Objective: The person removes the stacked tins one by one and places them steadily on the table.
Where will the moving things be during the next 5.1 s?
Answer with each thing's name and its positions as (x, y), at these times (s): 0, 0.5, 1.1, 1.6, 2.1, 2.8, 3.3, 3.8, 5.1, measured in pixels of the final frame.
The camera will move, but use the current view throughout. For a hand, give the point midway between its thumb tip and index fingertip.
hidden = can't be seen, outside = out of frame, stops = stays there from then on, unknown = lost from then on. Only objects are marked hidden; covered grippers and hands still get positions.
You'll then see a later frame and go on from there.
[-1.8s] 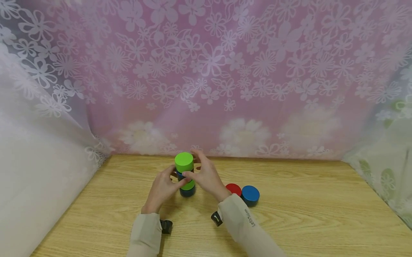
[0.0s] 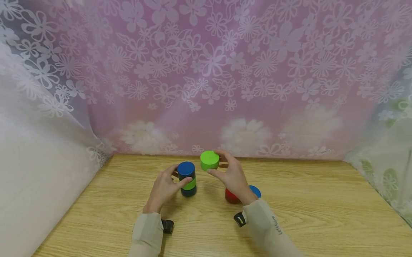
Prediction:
round green tin: (210, 161) (217, 164) (225, 167) (232, 169) (237, 170) (246, 172) (252, 174) (258, 176) (270, 184)
right hand: (215, 160) (221, 164) (229, 168) (236, 170) (241, 170) (250, 172) (255, 175) (262, 176) (274, 185)

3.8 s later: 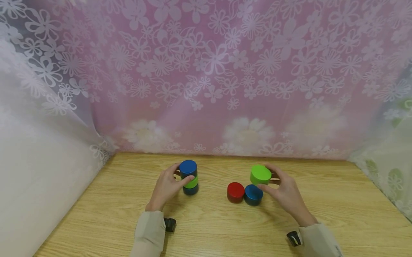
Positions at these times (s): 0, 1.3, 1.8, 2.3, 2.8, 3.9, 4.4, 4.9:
round green tin: (261, 175) (272, 183) (273, 188) (273, 197) stops
left hand: (194, 169) (194, 169) (194, 169) (194, 169) (195, 169) (194, 169) (194, 171) (196, 178)
right hand: (264, 175) (277, 184) (277, 189) (277, 197) (276, 198) (263, 169) (251, 167) (241, 165)

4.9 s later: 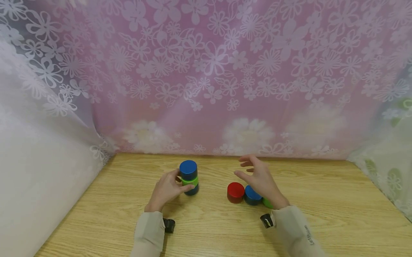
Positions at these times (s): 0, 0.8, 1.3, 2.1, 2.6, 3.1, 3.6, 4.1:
right hand: (241, 166) (224, 167) (217, 169) (208, 170) (201, 170) (196, 170) (195, 167) (193, 166)

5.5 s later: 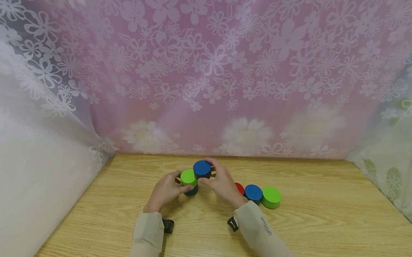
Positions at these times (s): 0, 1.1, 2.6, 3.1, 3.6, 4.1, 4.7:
round blue tin: (202, 170) (216, 171) (236, 174) (241, 175) (248, 176) (255, 177) (262, 180)
right hand: (205, 168) (219, 169) (238, 172) (245, 174) (251, 174) (258, 176) (265, 178)

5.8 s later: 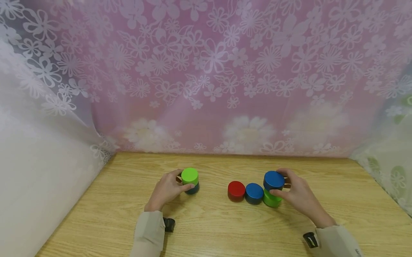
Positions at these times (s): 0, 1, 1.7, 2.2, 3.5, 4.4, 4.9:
round blue tin: (274, 181) (283, 185) (287, 187) (291, 189) (292, 197) (292, 202) (292, 202)
left hand: (196, 178) (195, 178) (195, 178) (196, 178) (196, 178) (194, 188) (193, 189)
right hand: (277, 181) (286, 184) (290, 186) (293, 188) (295, 198) (276, 173) (261, 169)

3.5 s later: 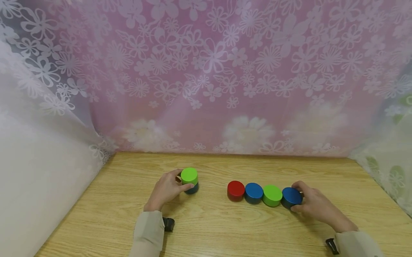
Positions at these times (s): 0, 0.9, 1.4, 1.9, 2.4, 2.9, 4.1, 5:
left hand: (195, 178) (194, 188) stops
right hand: (294, 198) (276, 173) (261, 169) (244, 167) (228, 170) (218, 172) (205, 172) (197, 173)

